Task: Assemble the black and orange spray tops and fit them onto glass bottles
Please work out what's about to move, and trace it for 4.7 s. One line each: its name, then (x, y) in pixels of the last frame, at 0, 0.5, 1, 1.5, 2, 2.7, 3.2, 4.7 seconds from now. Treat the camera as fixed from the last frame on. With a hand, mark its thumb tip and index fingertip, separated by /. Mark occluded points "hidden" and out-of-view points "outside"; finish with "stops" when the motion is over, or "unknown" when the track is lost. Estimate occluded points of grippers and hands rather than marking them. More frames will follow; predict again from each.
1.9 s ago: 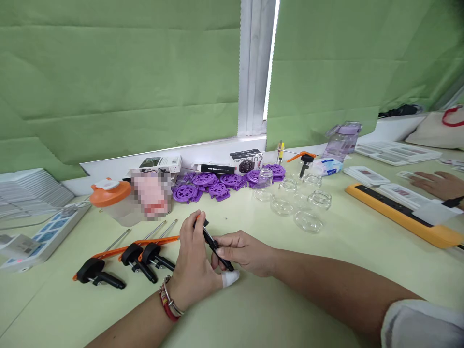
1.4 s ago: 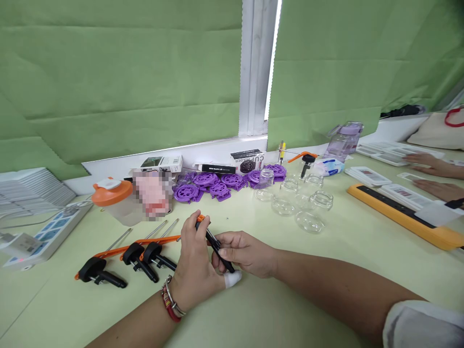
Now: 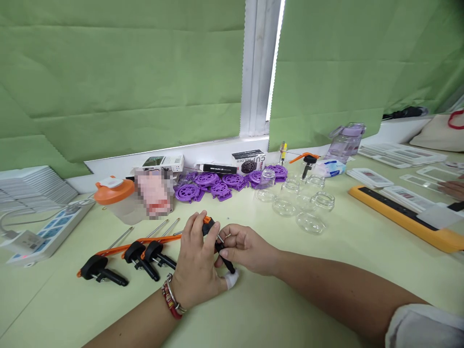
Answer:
black and orange spray top: (214, 237) (212, 235) (211, 235) (211, 235) (213, 236) (221, 242) stops
left hand: (228, 260)/(222, 224) (228, 259)/(221, 222) (231, 260)/(218, 221) (231, 259)/(221, 223) (229, 260)/(224, 226) (231, 278)/(236, 237) (230, 280)/(236, 236) (232, 280)/(232, 238)
right hand: (220, 252)/(221, 244) (218, 245)/(217, 241) (221, 247)/(218, 240) (218, 248)/(215, 242) (221, 249)/(218, 244) (233, 266)/(217, 255) (233, 265)/(218, 256) (226, 244)/(225, 247)

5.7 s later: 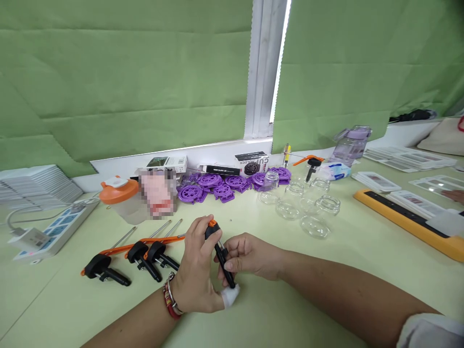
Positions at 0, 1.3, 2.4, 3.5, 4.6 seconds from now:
black and orange spray top: (216, 240) (215, 238) (222, 264) (222, 268) (222, 269)
left hand: (227, 277)/(226, 232) (234, 285)/(216, 221) (222, 244)/(231, 243) (224, 251)/(229, 252) (224, 254)/(230, 253)
right hand: (229, 267)/(220, 262) (228, 249)/(227, 253) (232, 230)/(232, 229) (223, 264)/(224, 258) (224, 271)/(227, 257)

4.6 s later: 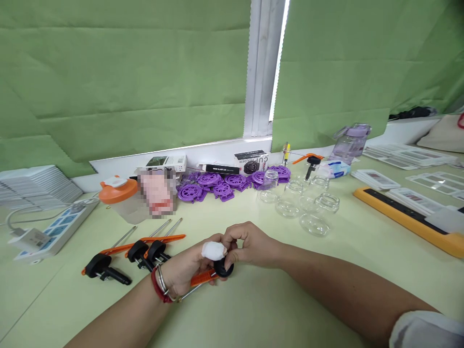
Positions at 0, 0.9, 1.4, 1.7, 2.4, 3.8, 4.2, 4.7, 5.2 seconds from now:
black and orange spray top: (222, 268) (222, 267) (221, 266) (222, 266) (222, 266) (220, 250) (216, 248) (220, 232) (212, 233)
left hand: (223, 252)/(229, 251) (222, 252)/(228, 251) (222, 249)/(231, 248) (222, 249)/(229, 250) (222, 248)/(227, 251) (218, 246)/(227, 240) (213, 237)/(224, 238) (243, 295)/(225, 223) (220, 236)/(213, 215)
right hand: (224, 269)/(227, 256) (226, 269)/(226, 256) (227, 262)/(228, 254) (226, 261)/(229, 253) (225, 263)/(232, 254) (226, 258)/(233, 248) (224, 258)/(228, 259) (223, 262)/(226, 270) (233, 243)/(234, 243)

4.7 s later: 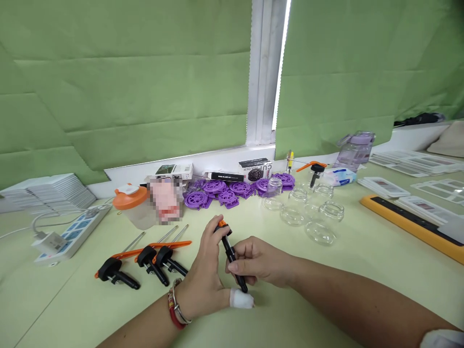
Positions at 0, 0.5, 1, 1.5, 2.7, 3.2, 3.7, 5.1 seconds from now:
black and orange spray top: (226, 238) (218, 239) (216, 238) (209, 259) (224, 254) (240, 250) (243, 245) (243, 235)
black and orange spray top: (111, 269) (111, 269) (111, 269) (111, 269) (182, 287) (210, 304) (202, 335) (202, 335)
black and orange spray top: (147, 257) (147, 257) (147, 257) (147, 257) (199, 266) (219, 269) (225, 277) (225, 277)
black and orange spray top: (165, 256) (165, 256) (165, 256) (165, 256) (209, 257) (227, 258) (236, 269) (236, 269)
left hand: (249, 301)/(230, 229) (226, 242)/(219, 221) (221, 241)/(218, 223) (203, 240)/(201, 227) (204, 250)/(203, 238) (218, 248)/(212, 242) (215, 247)/(211, 237) (248, 245)/(249, 229)
right hand: (229, 266)/(232, 275) (238, 249)/(240, 250) (234, 248)/(234, 246) (218, 265)/(221, 261) (239, 276)/(220, 248) (252, 272)/(235, 243) (257, 239)/(252, 216) (282, 212)/(300, 192)

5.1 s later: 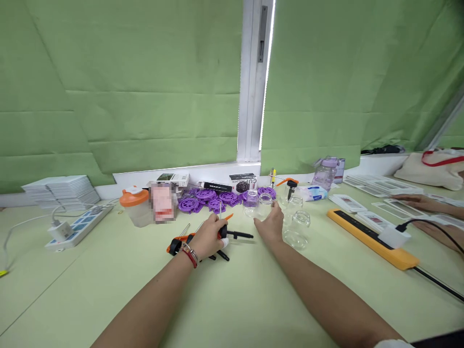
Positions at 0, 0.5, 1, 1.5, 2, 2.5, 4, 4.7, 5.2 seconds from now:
black and orange spray top: (223, 231) (190, 223) (198, 228) (203, 226) stops
clear glass bottle: (264, 208) (240, 218) (232, 229) stops
left hand: (225, 239)/(228, 227) (198, 229)/(195, 217) (208, 237)/(206, 220) (212, 234)/(209, 218) (214, 239)/(210, 221) (213, 238)/(209, 220) (205, 227)/(209, 221) stops
right hand: (257, 217)/(272, 201) (256, 224)/(242, 208) (240, 237)/(234, 220) (236, 241)/(236, 214) (240, 229)/(242, 209) (239, 233)/(239, 212) (238, 235)/(238, 214) (237, 235)/(238, 215) (243, 226)/(238, 213)

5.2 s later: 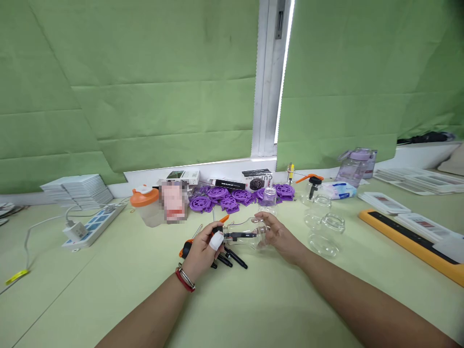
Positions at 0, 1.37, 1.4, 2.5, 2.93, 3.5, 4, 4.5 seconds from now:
right hand: (266, 233)/(257, 216) (263, 228)/(255, 223) (263, 228)/(255, 224) (265, 222)/(255, 228) (264, 234)/(253, 215) (264, 224)/(255, 214) (263, 228)/(251, 220) (263, 235)/(254, 214)

